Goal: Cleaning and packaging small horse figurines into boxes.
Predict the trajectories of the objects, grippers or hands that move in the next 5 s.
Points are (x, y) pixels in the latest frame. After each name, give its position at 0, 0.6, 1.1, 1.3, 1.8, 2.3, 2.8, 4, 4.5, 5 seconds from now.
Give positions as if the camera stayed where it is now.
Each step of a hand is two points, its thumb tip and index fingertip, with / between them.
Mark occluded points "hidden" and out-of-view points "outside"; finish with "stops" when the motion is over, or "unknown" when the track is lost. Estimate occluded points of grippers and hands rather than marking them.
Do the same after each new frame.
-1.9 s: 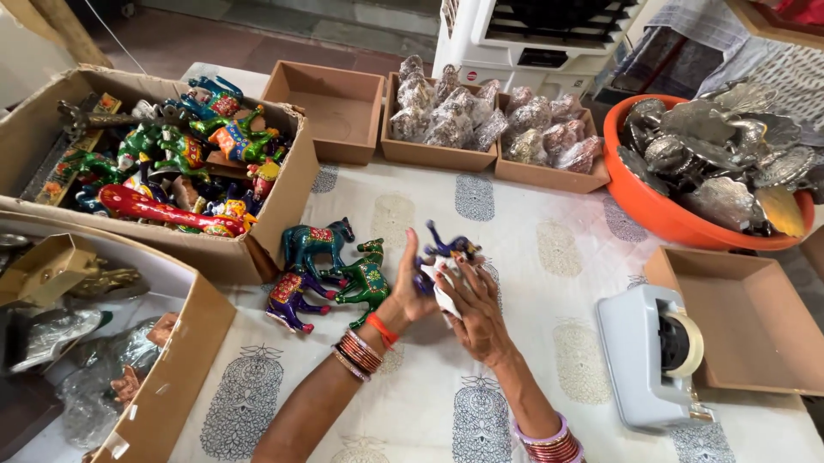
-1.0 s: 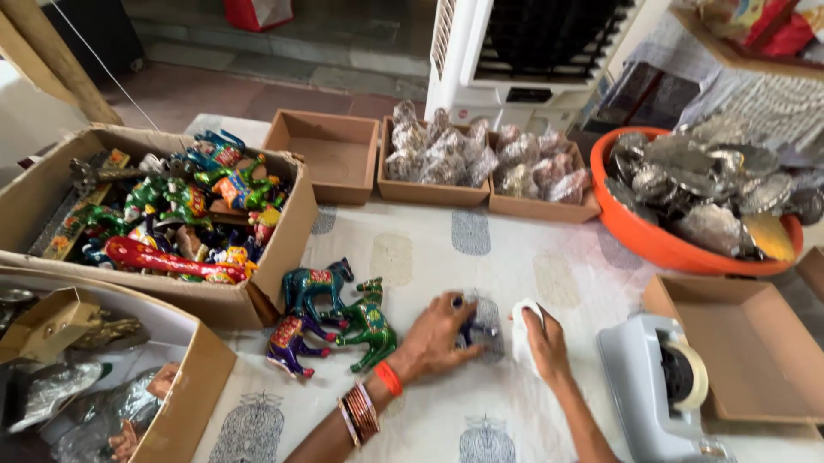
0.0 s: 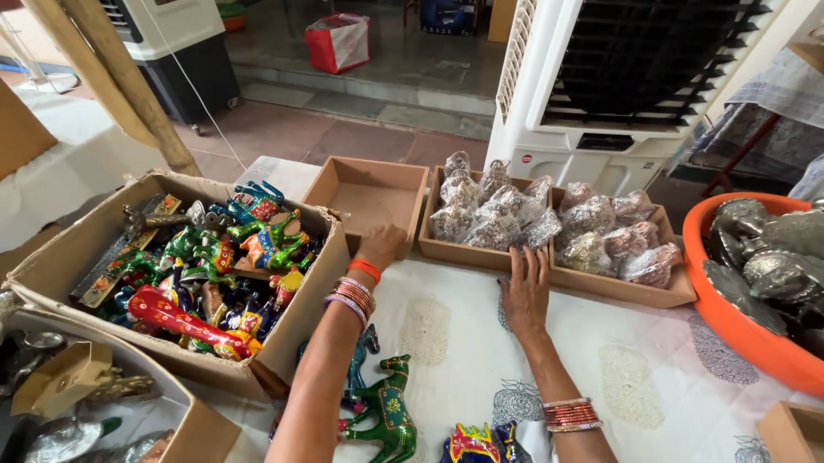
dark blue painted camel figurine: (476, 445) (476, 445) (476, 445) (476, 445) (476, 445) (476, 445) (476, 445) (476, 445) (476, 445) outside
empty brown cardboard tray: (368, 203) (419, 152) (393, 289) (299, 266) (207, 288) (383, 240) (485, 262) (492, 233) (483, 232) (483, 232)
cardboard tray of plastic-wrapped figurines: (489, 219) (491, 235) (541, 234) (490, 226) (415, 205) (354, 203) stops
left hand: (390, 240)/(398, 235) (431, 211)/(438, 198) (346, 440)/(329, 407) (277, 447)/(242, 419) outside/(159, 436) (403, 391)/(381, 353) (514, 322)/(523, 302) (543, 278)/(545, 276) (549, 313)/(558, 288) outside
right hand: (501, 281)/(514, 249) (506, 281)/(512, 259) (503, 268)/(506, 265) (473, 270)/(480, 262) (394, 248)/(393, 238) (431, 278)/(438, 269) (547, 351)/(533, 333) (557, 383)/(552, 373) (556, 383)/(553, 371) (568, 426)/(557, 403)

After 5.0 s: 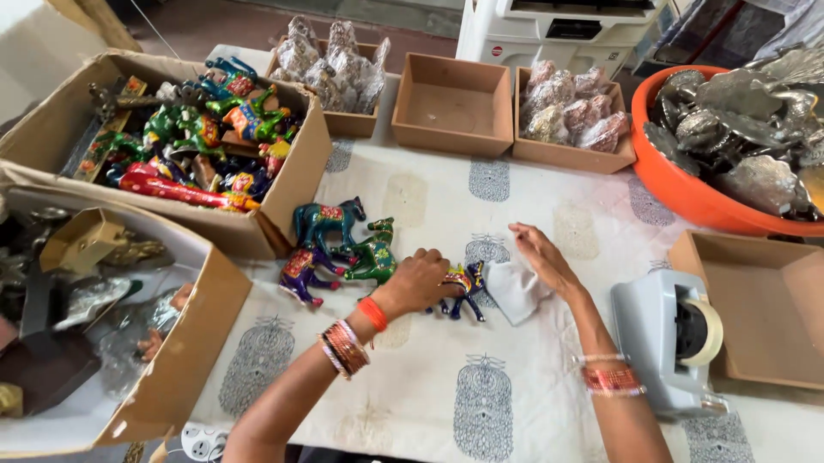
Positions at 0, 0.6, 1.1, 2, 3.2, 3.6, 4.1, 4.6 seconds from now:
dark blue painted camel figurine: (460, 284) (463, 257) (483, 279) (486, 274) (481, 274) (482, 275) (492, 283) (490, 286)
white wiping cloth: (514, 291) (559, 240) (509, 228) (512, 229) (488, 250) (487, 248) (512, 249) (507, 257)
left hand: (460, 288)/(446, 269) (448, 240)/(468, 246) (473, 261)/(484, 251) (473, 260)/(490, 252) (476, 261)/(483, 231) (480, 265)/(484, 233) (489, 276)/(498, 253) (480, 265)/(492, 250)
right hand: (518, 238)/(512, 230) (546, 244)/(562, 236) (495, 236)/(508, 213) (505, 239)/(524, 211) (497, 268)/(484, 256) (506, 266)/(494, 251) (521, 258)/(514, 232) (517, 262)/(512, 235)

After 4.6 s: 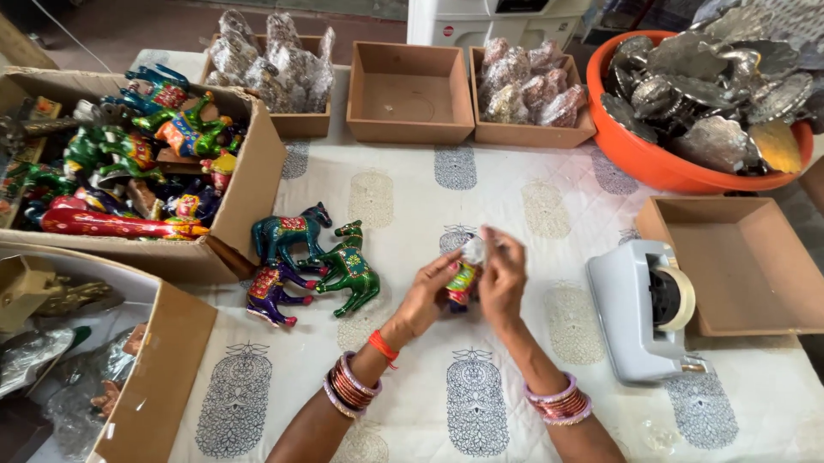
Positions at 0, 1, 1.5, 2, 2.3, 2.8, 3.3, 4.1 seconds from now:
dark blue painted camel figurine: (461, 280) (427, 255) (430, 249) (438, 252) (425, 241) (431, 244) (430, 239) (428, 254)
white wiping cloth: (474, 250) (436, 244) (438, 248) (459, 253) (428, 268) (441, 258) (431, 264) (468, 246)
left hand: (448, 264)/(459, 246) (414, 243)/(425, 230) (420, 246)/(424, 230) (424, 247)/(433, 233) (417, 244)/(424, 232) (415, 243)/(427, 235) (414, 241)/(423, 232) (409, 242)/(409, 220)
right hand: (485, 254)/(475, 230) (453, 265)/(445, 242) (457, 261)/(449, 247) (467, 256)/(459, 249) (445, 279)/(434, 273) (447, 273)/(441, 268) (437, 283)/(429, 278) (475, 253)/(467, 242)

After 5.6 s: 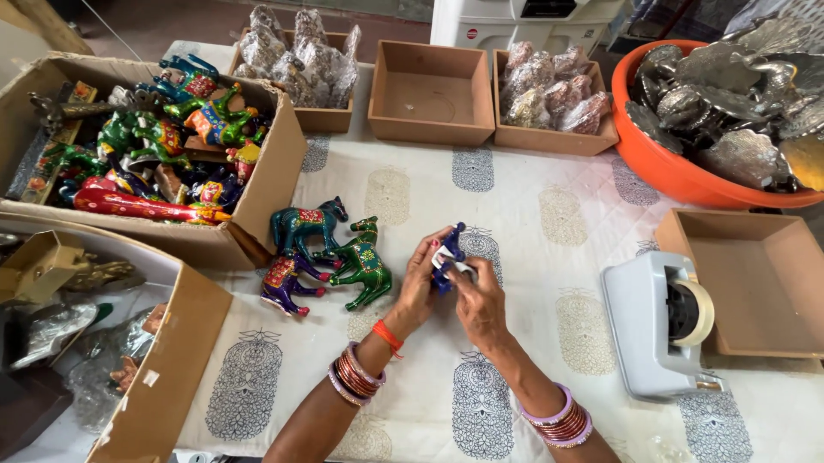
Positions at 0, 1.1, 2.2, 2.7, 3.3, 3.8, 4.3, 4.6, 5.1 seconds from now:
dark blue painted camel figurine: (447, 257) (433, 246) (457, 273) (463, 287) (454, 290) (437, 265) (442, 270) (457, 272) (460, 273)
white wiping cloth: (447, 261) (434, 275) (474, 252) (477, 258) (479, 267) (460, 254) (457, 254) (477, 233) (484, 248)
left hand: (435, 242)/(447, 229) (422, 238)/(441, 222) (460, 255)/(477, 255) (468, 267)/(482, 264) (460, 268)/(474, 271) (439, 248)/(456, 253) (446, 253)/(458, 249) (458, 260)/(471, 241) (461, 265)/(475, 248)
right hand: (459, 280)/(441, 260) (448, 288)/(432, 275) (487, 262)/(478, 254) (494, 261)/(487, 247) (477, 272)/(468, 259) (471, 271)/(467, 251) (474, 270)/(469, 243) (489, 266)/(492, 231) (498, 275)/(493, 231)

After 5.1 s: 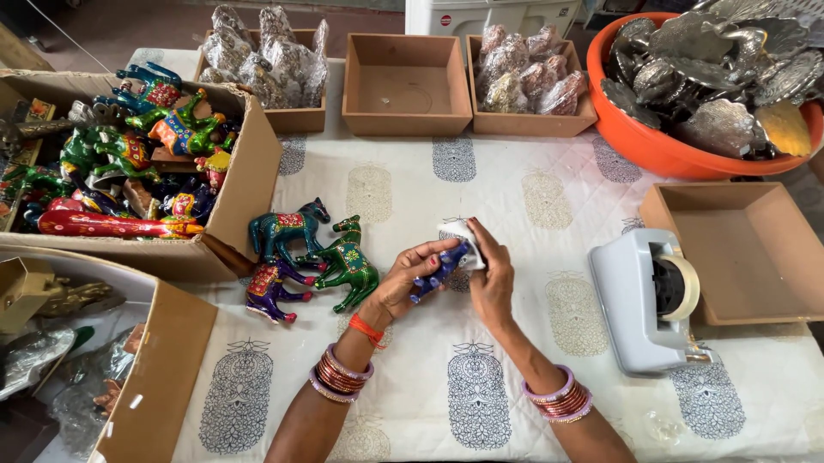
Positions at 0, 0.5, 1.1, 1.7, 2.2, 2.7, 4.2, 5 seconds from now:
dark blue painted camel figurine: (440, 269) (450, 268) (433, 256) (413, 246) (420, 239) (418, 237) (422, 244) (404, 232)
white wiping cloth: (462, 242) (473, 229) (460, 227) (429, 247) (417, 251) (419, 272) (427, 263) (416, 252)
left hand: (440, 261)/(454, 243) (435, 247)/(454, 250) (425, 245)/(442, 243) (416, 239)/(436, 228) (386, 233)/(435, 232) (393, 231)/(432, 233) (403, 233)/(431, 225) (381, 229)/(406, 212)
right hand: (479, 268)/(470, 224) (485, 257)/(478, 216) (466, 262)/(457, 231) (441, 282)/(429, 251) (438, 287)/(419, 259) (435, 282)/(419, 254) (439, 278)/(414, 257) (435, 287)/(411, 260)

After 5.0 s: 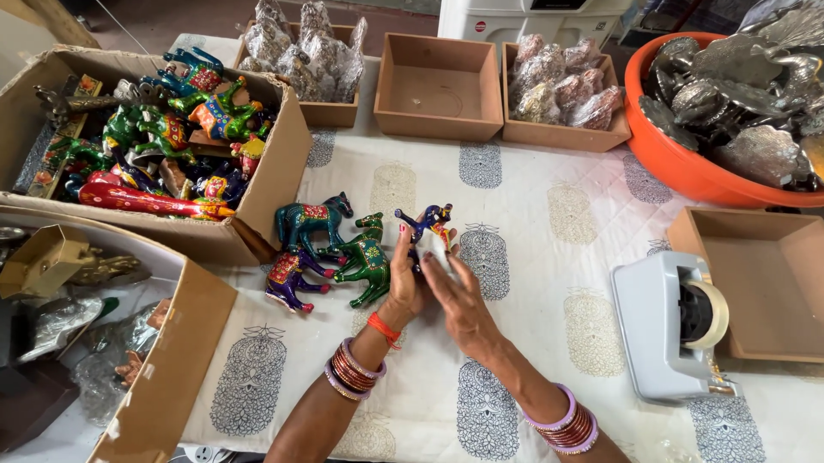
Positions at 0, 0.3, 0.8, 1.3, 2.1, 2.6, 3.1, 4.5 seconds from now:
dark blue painted camel figurine: (427, 231) (437, 244) (438, 247) (439, 249) (429, 235) (431, 233) (443, 240) (463, 254)
white wiping cloth: (438, 252) (460, 252) (462, 234) (460, 237) (442, 259) (455, 244) (474, 244) (485, 234)
left hand: (405, 227)/(430, 212) (414, 232)/(438, 217) (417, 232)/(441, 218) (425, 239)/(443, 223) (440, 251)/(419, 234) (448, 251)/(416, 221) (452, 255)/(422, 219) (470, 270)/(445, 231)
right hand: (453, 289)/(432, 260) (475, 275)/(460, 238) (477, 279)/(466, 235) (469, 281)/(465, 236) (455, 295)/(464, 253) (466, 284)/(472, 243) (473, 273)/(479, 238) (490, 266)/(491, 239)

